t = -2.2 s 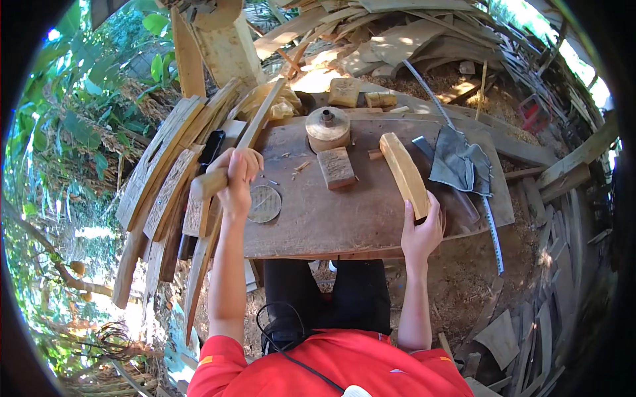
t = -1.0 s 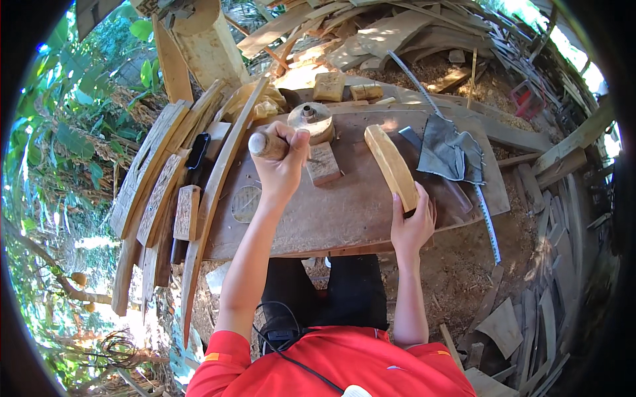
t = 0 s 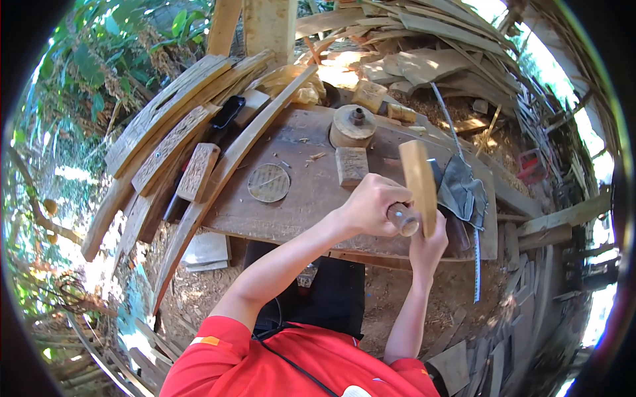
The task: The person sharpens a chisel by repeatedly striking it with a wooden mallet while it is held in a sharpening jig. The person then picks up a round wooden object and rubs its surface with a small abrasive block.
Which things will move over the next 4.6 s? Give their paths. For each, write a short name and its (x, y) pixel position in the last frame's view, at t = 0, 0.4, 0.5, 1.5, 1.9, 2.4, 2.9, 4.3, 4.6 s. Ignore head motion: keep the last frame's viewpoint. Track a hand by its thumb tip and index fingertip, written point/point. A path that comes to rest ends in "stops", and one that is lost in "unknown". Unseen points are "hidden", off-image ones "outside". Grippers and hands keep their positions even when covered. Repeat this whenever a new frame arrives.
wooden-handled chisel: (394, 210) (398, 211) (396, 208) (392, 212) (388, 216) (384, 223) (378, 222) (376, 239) (377, 236)
long wooden mallet block: (419, 184) (456, 259) (492, 305) (440, 308) (437, 356) (428, 344) (420, 309) (408, 270) (409, 271)
left hand: (407, 211)/(394, 208) (403, 226)/(404, 216) (402, 223)/(402, 213) (398, 231)/(398, 222) (398, 233)/(394, 225) (396, 238)/(392, 230) (389, 236)/(385, 228) (392, 250)/(386, 244) (389, 253)/(389, 244)
right hand: (417, 215)/(429, 206) (418, 286)/(448, 254) (443, 313)/(479, 276) (397, 312)/(415, 293) (395, 310)/(414, 286) (382, 321)/(402, 302) (376, 309)/(389, 297) (384, 289)/(401, 277) (385, 290)/(404, 277)

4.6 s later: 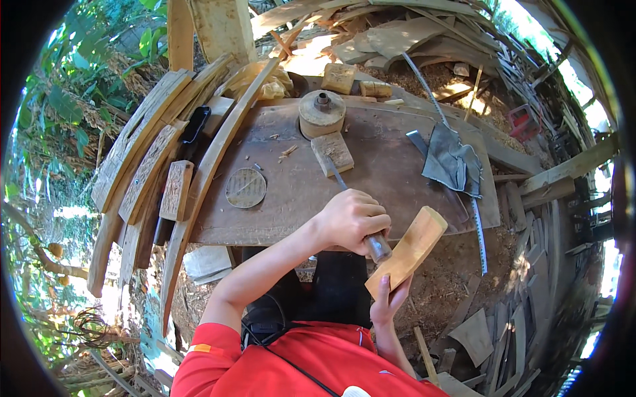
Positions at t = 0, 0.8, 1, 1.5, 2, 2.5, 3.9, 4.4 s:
wooden-handled chisel: (364, 224) (376, 191) (372, 193) (361, 201) (359, 204) (359, 208) (359, 223) (368, 206)
long wooden mallet block: (407, 253) (468, 328) (409, 246) (428, 313) (423, 334) (426, 340) (447, 296) (445, 278)
left hand: (379, 239)/(377, 231) (384, 198)/(380, 192) (384, 205)/(377, 201) (377, 211)/(368, 204) (379, 212)/(367, 206) (377, 207)/(363, 210) (380, 220)/(366, 221) (384, 203)/(373, 203)
right hand: (385, 277)/(403, 259) (399, 299)/(413, 276) (385, 282)/(396, 267) (376, 296)/(392, 269) (366, 305)/(387, 274) (373, 317)/(390, 288) (401, 304)/(442, 272) (401, 299)/(443, 263)

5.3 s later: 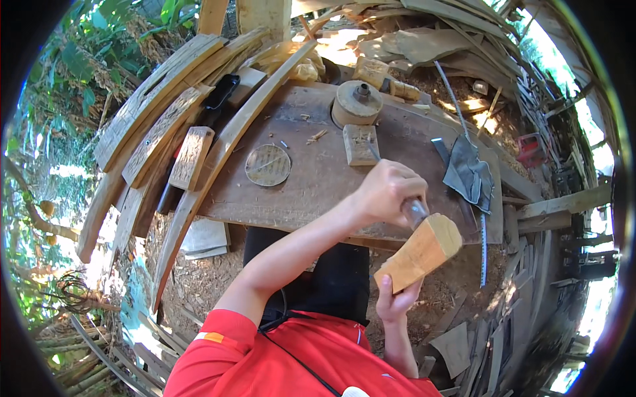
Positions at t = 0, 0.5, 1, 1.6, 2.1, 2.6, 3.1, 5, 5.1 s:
wooden-handled chisel: (404, 197) (395, 202) (395, 204) (326, 142) (325, 128) (322, 122) (336, 136) (342, 137) (343, 137)
long wooden mallet block: (419, 254) (433, 316) (432, 282) (424, 228) (421, 189) (417, 188) stops
left hand: (418, 210)/(409, 201) (410, 211)/(402, 205) (411, 204)/(401, 203) (356, 139)/(352, 132) (354, 132)/(334, 130) (350, 132)/(326, 130) (363, 143)/(347, 133) (361, 137)/(359, 126) (360, 137)/(358, 128)
right hand: (389, 280)/(405, 259) (381, 287)/(397, 269) (389, 290)/(418, 265) (397, 252)/(412, 236) (406, 208)/(407, 201) (402, 211)/(407, 201) (398, 213)/(405, 203) stops

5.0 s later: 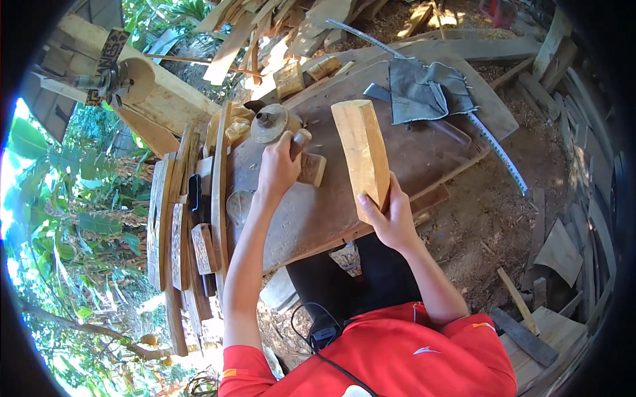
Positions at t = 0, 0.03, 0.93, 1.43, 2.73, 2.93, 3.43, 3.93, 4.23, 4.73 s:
wooden-handled chisel: (286, 161) (287, 161) (272, 182) (277, 178) (278, 175) (285, 175) (283, 192) (284, 192) (329, 219) (340, 200)
long wooden mallet block: (363, 158) (363, 158) (359, 159) (360, 158) (358, 160) (359, 160) (358, 159) (365, 159) (368, 157) (370, 146)
small rectangular wooden block: (311, 170) (311, 170) (311, 170) (311, 170) (312, 160) (315, 160) (309, 162) (297, 159) stops
left hand: (301, 148)/(292, 141) (300, 148)/(293, 144) (298, 169)/(280, 175) (294, 167)/(284, 173) (302, 162)/(292, 151) (315, 168)/(293, 154) (305, 177)/(292, 170) (298, 185)/(300, 156) (341, 212)/(336, 200) (374, 207)/(353, 212)

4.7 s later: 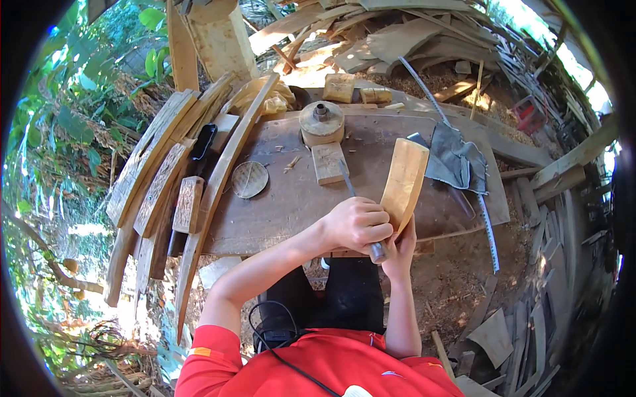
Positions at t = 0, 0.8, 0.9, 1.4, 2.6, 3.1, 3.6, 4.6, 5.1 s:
wooden-handled chisel: (364, 218) (382, 175) (383, 156) (387, 162) (382, 201) (377, 204) (383, 206) (372, 178) (373, 198)
long wooden mallet block: (403, 185) (408, 198) (408, 195) (491, 228) (457, 334) (443, 262) (456, 254) (448, 236) (432, 252)
left hand: (389, 236)/(373, 233) (397, 172)/(385, 171) (401, 157)/(386, 158) (411, 165)/(401, 163) (404, 220)/(397, 210) (398, 226)/(391, 218) (404, 214)/(392, 210) (386, 181)/(377, 178) (394, 209)/(384, 201)
right hand: (387, 226)/(393, 211) (388, 221)/(397, 205) (396, 221)/(405, 207) (438, 269)/(459, 228) (397, 296)/(409, 279) (407, 282)/(438, 257) (421, 278)/(447, 247) (411, 303)/(444, 257) (403, 297)/(420, 268)

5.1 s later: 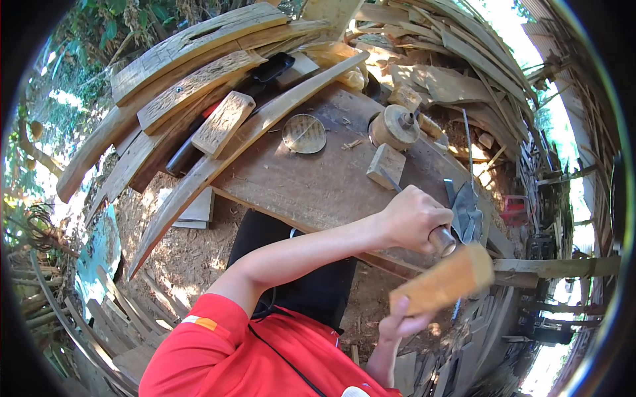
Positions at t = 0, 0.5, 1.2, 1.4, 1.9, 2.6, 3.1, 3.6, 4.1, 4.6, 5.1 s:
wooden-handled chisel: (422, 218) (407, 222) (399, 204) (411, 229) (351, 196) (392, 234) (406, 230) (440, 183) (434, 200) (425, 211) (403, 218)
long wooden mallet block: (442, 282) (425, 279) (435, 312) (426, 291) (412, 282) (409, 276) (414, 278) (520, 338) (474, 305) (459, 311) (436, 291)
small rectangular wooden block: (386, 167) (382, 166) (378, 163) (382, 169) (373, 169) (370, 157) stops
left hand: (434, 235)/(432, 226) (422, 242)/(422, 234) (416, 225)/(411, 219) (427, 228)/(422, 221) (374, 206)/(381, 182) (411, 251)/(398, 244) (426, 247)/(407, 237) (460, 190)/(445, 190) (445, 207)/(445, 201) (437, 222)/(437, 214) (420, 232)/(415, 227)
right hand: (406, 310)/(425, 291) (391, 309)/(414, 290) (395, 308)/(426, 290) (394, 302)/(418, 287) (385, 297)/(404, 286) (385, 291)/(401, 280) (391, 292)/(404, 282) (482, 315)/(508, 289) (428, 306)/(452, 281) (409, 307)/(444, 286) (379, 309)/(396, 293)

